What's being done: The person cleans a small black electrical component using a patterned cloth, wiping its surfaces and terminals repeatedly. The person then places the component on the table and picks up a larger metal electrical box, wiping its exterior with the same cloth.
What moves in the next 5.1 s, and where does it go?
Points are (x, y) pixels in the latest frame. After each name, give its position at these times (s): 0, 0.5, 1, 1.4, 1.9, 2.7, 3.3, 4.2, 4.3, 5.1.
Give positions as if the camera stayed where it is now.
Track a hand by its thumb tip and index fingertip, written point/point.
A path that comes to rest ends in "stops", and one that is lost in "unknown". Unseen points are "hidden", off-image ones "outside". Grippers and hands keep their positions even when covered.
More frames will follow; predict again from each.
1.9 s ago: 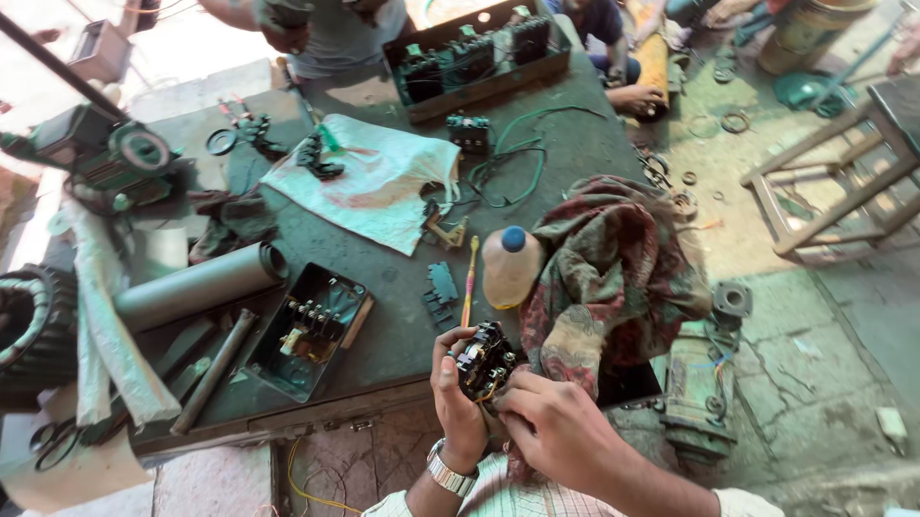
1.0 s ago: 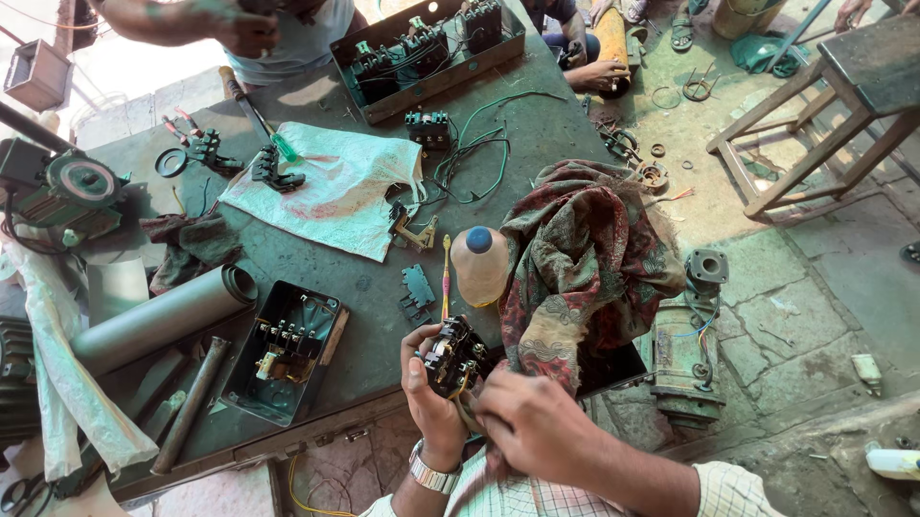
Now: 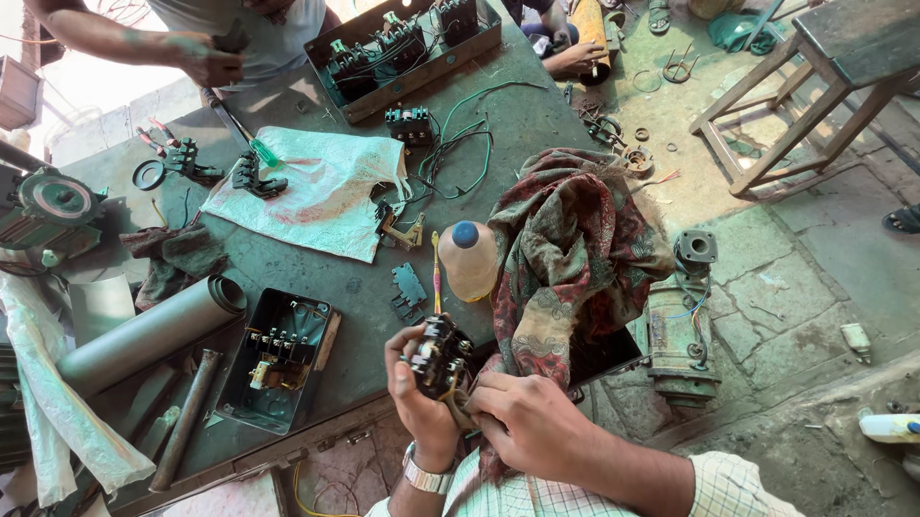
red and grey patterned cloth: (490, 454) (485, 437) (485, 446) (491, 449) (477, 432) (497, 445) (518, 369) (489, 382) (488, 384) (492, 378)
left hand: (397, 360)/(422, 329) (401, 357)/(427, 325) (403, 363)/(428, 331) (398, 362)/(425, 332) (404, 356)/(429, 325) (401, 357)/(427, 325) (376, 340)/(421, 324) (473, 365)/(455, 332) (474, 365)/(451, 335) (466, 367)/(442, 343)
right hand: (481, 421)/(479, 413) (478, 415)/(477, 407) (479, 425)/(477, 417) (481, 427)/(482, 418) (484, 417)/(474, 398) (489, 423)/(479, 411) (560, 348)/(552, 325) (511, 366)/(499, 342) (508, 372)/(497, 346) (520, 362)/(508, 349)

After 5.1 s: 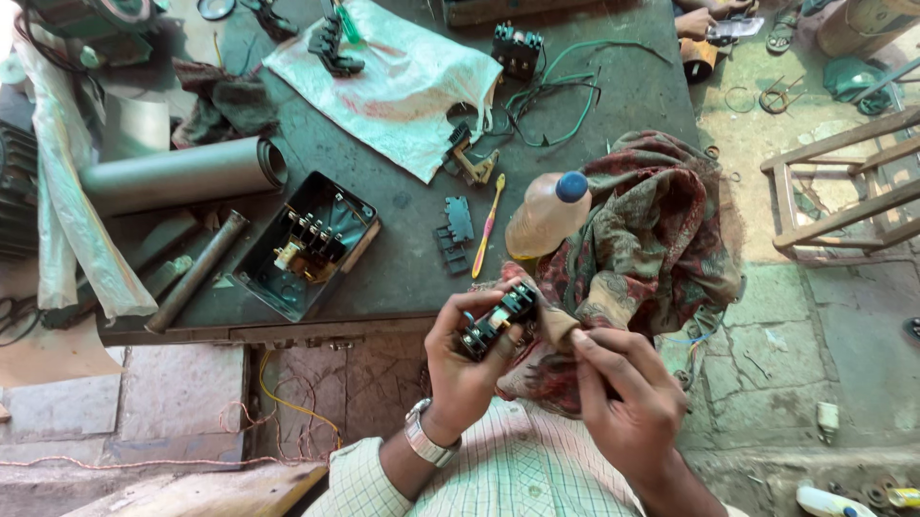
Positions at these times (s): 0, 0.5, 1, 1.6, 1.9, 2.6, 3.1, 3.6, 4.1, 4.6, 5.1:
small black electrical component: (499, 320) (506, 332) (503, 336) (500, 340) (510, 338) (545, 398) (534, 397) (531, 406) (527, 397) stops
red and grey patterned cloth: (546, 352) (550, 350) (538, 348) (531, 343) (571, 344) (543, 331) (531, 333) (534, 335) (535, 325) (541, 329) (544, 339)
yellow-handled screwdriver: hidden (607, 368) (619, 365) (633, 360) (640, 358) hidden hidden hidden hidden hidden (592, 324)
left hand: (518, 331)/(503, 298) (530, 339)/(513, 305) (528, 340)/(516, 311) (530, 344)/(517, 311) (534, 354)/(513, 307) (549, 428)/(565, 368) (536, 429)/(552, 294) (529, 431)/(544, 286) (529, 421)/(527, 271) (526, 417)/(536, 271) (528, 416)/(545, 274)
right hand: (579, 347)/(577, 331) (570, 352)/(575, 332) (564, 359)/(551, 335) (550, 368)/(543, 343) (607, 343)/(606, 325) (582, 385)/(564, 378) (577, 381)/(566, 374) (568, 365)/(560, 363) (563, 373)/(547, 364) (581, 364)/(561, 357) (587, 392)/(564, 392)

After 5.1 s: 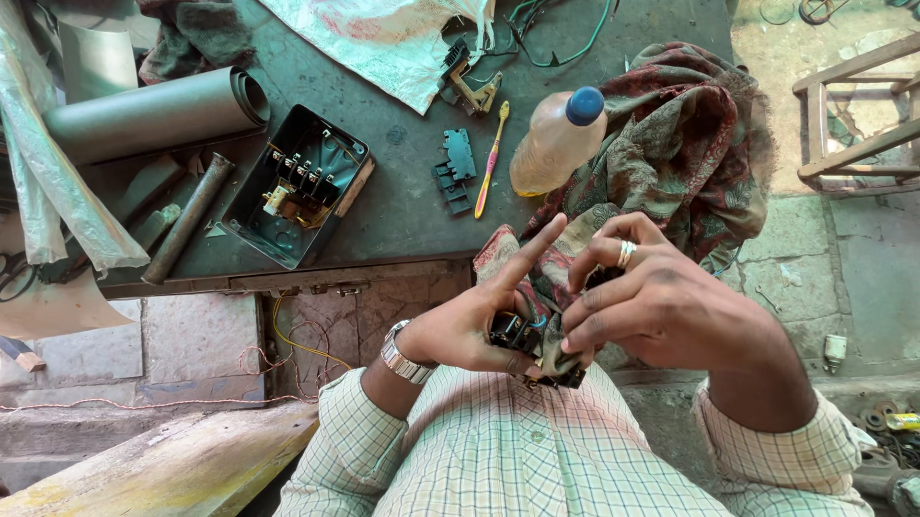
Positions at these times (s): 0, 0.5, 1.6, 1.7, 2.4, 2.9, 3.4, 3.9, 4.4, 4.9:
small black electrical component: (532, 348) (534, 351) (527, 332) (524, 333) (536, 341) (537, 334) (537, 330) (533, 325) (533, 324) (539, 318)
red and grey patterned cloth: (549, 292) (539, 293) (555, 291) (551, 289) (551, 290) (520, 266) (552, 287) (556, 287) (559, 290) (570, 293)
yellow-handled screwdriver: (604, 274) (607, 265) hidden hidden hidden (605, 261) (630, 272) (648, 295) (648, 306) (665, 273)
left hand: (533, 372)/(551, 219) (529, 375)/(553, 224) (531, 361)/(550, 217) (535, 359)/(555, 216) (538, 363)/(553, 222) (526, 341)/(562, 223) (525, 340)/(562, 222) (528, 345)/(557, 220) (538, 344)/(562, 222) (543, 340)/(555, 220)
right hand: (596, 347)/(572, 349) (592, 331)/(569, 333) (590, 351)/(588, 335) (587, 355)/(580, 340) (573, 311)/(567, 297) (563, 337)/(550, 322) (574, 340)/(568, 323) (564, 341)/(565, 322) (566, 351)/(565, 332) (587, 308)/(589, 300)

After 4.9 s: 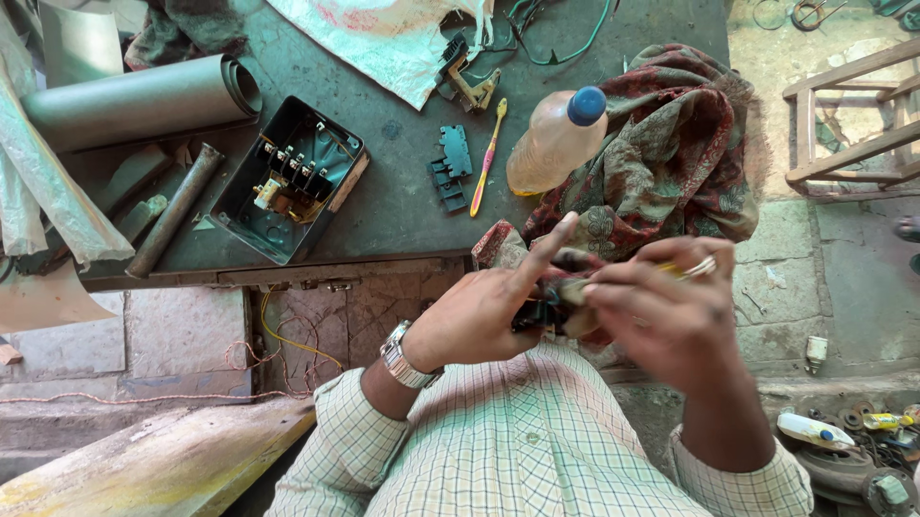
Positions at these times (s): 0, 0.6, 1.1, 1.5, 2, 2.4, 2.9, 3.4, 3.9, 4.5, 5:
small black electrical component: (540, 312) (520, 271) (526, 261) (504, 249) (527, 244) (493, 257) (494, 259) (476, 251) (479, 250) (476, 249) (505, 267)
red and grey patterned cloth: (572, 287) (600, 271) (565, 264) (560, 286) (572, 279) (577, 283) (556, 276) (526, 250) (528, 248) (524, 245) (566, 255)
left hand: (543, 334)/(559, 213) (507, 268)/(510, 239) (514, 243)/(522, 229) (486, 228)/(516, 216) (476, 221)/(509, 204) (431, 214)/(516, 210) (447, 223)/(518, 214) (425, 227)/(489, 207) (433, 221)/(497, 205) (433, 228)/(499, 208) (464, 228)/(519, 225)
right hand: (589, 303)/(591, 295) (640, 257)/(633, 233) (550, 282)/(569, 218) (567, 290)/(562, 255) (536, 274)/(559, 256) (604, 248)/(600, 254) (557, 263)/(554, 252) (525, 286)/(506, 255) (517, 304)/(498, 272) (508, 301)/(487, 272) (560, 247)/(564, 232)

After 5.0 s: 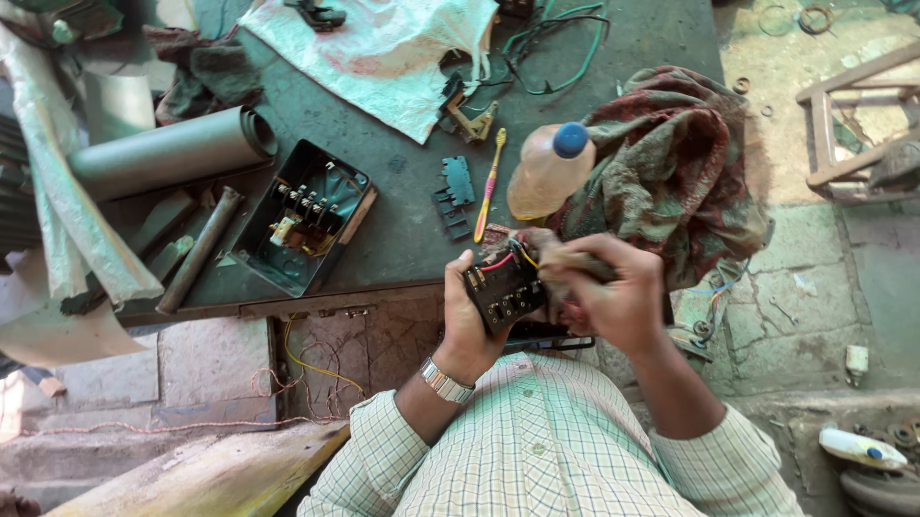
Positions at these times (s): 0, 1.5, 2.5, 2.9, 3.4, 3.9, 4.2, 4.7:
small black electrical component: (505, 287) (508, 298) (508, 308) (500, 304) (507, 309) (507, 308) (490, 297) (402, 181)
red and grey patterned cloth: (561, 273) (570, 281) (532, 266) (557, 275) (540, 270) (526, 258) (547, 281) (579, 278)
left hand: (463, 252)/(516, 247) (471, 259)/(521, 261) (472, 266)/(523, 272) (463, 265)/(524, 269) (470, 267)/(527, 271) (467, 268)/(515, 274) (448, 264)/(502, 265) (421, 174)/(395, 147)
right hand: (554, 265)/(556, 251) (602, 251)/(600, 241) (544, 307)/(530, 287) (587, 272)/(575, 266) (563, 286)/(559, 297) (547, 293)/(540, 277) (571, 282)/(568, 277) (657, 263)/(660, 259)

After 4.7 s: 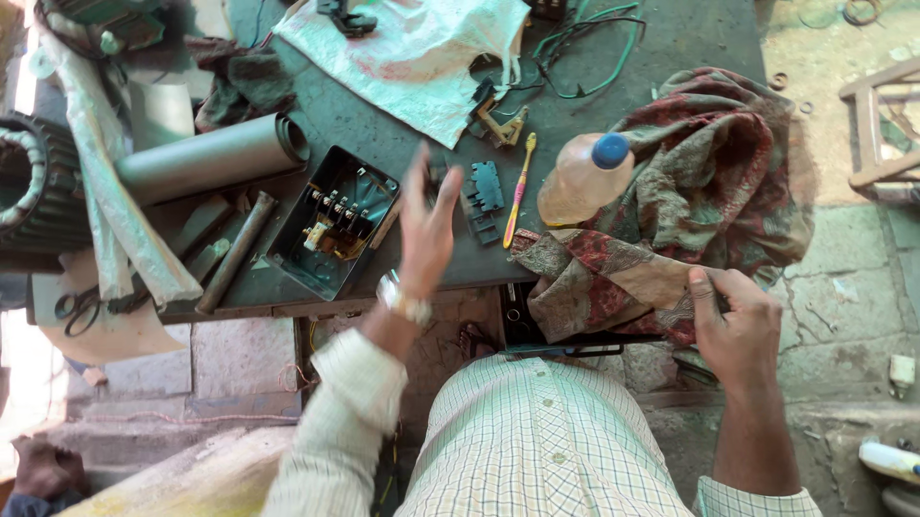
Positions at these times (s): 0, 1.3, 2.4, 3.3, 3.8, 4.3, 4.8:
small black electrical component: (433, 184) (421, 154) stops
red and grey patterned cloth: (611, 284) (489, 325) (522, 294) (519, 306) (531, 317) (534, 314) (516, 320)
black metal electrical box: (333, 223) (333, 223) (333, 223) (296, 265) (333, 251) (333, 246) (361, 246)
left hand: (452, 178)/(426, 150) (484, 355)/(491, 344) (291, 270)/(275, 280) (242, 300)/(232, 316) (306, 268)/(285, 273) (309, 266)/(285, 271) (333, 267)/(312, 254)
right hand: (695, 271)/(698, 266) (471, 264)/(490, 274) (567, 288)/(563, 286) (549, 318)/(561, 300) (581, 315)/(559, 302) (561, 325)/(576, 320) (586, 316)/(588, 321)

